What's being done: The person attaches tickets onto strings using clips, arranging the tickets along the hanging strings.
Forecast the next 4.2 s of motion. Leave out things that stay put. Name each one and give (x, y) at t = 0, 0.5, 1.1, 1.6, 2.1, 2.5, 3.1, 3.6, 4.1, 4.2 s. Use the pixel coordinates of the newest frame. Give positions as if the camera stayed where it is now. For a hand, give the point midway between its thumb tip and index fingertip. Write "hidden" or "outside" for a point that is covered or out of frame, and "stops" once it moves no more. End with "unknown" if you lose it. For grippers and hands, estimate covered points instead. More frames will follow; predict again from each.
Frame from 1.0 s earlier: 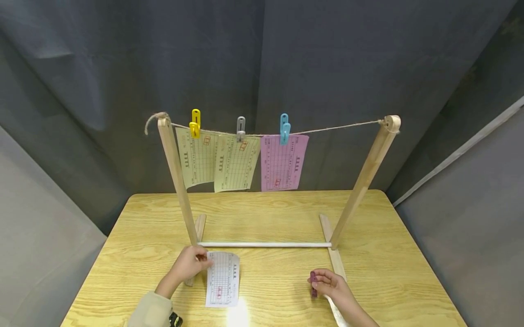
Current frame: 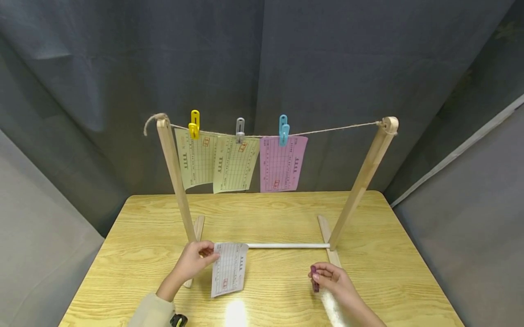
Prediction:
white paper ticket: (229, 269) (235, 262) (247, 253) (255, 251) (267, 242) (276, 232) (287, 217) (304, 203) (320, 194) (322, 189)
maroon plastic clip: (314, 279) (318, 262) (320, 248) (328, 235) (336, 219) (340, 203) (347, 180) (354, 158) (351, 137) (350, 133)
left hand: (228, 252) (233, 246) (243, 239) (251, 235) (261, 227) (267, 217) (279, 201) (294, 188) (310, 176) (312, 173)
right hand: (319, 269) (323, 253) (326, 240) (332, 228) (341, 212) (346, 197) (354, 175) (361, 153) (359, 135) (357, 130)

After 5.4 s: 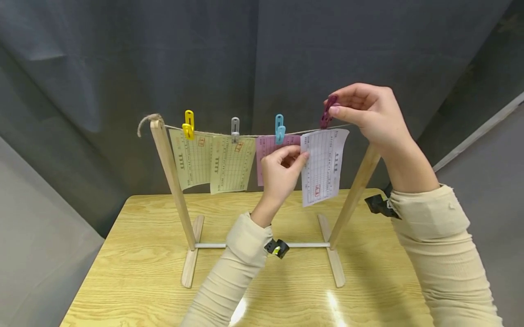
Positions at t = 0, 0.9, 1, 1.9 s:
maroon plastic clip: (328, 112) (326, 126) stops
right hand: (335, 107) (330, 116) (330, 117) (331, 123)

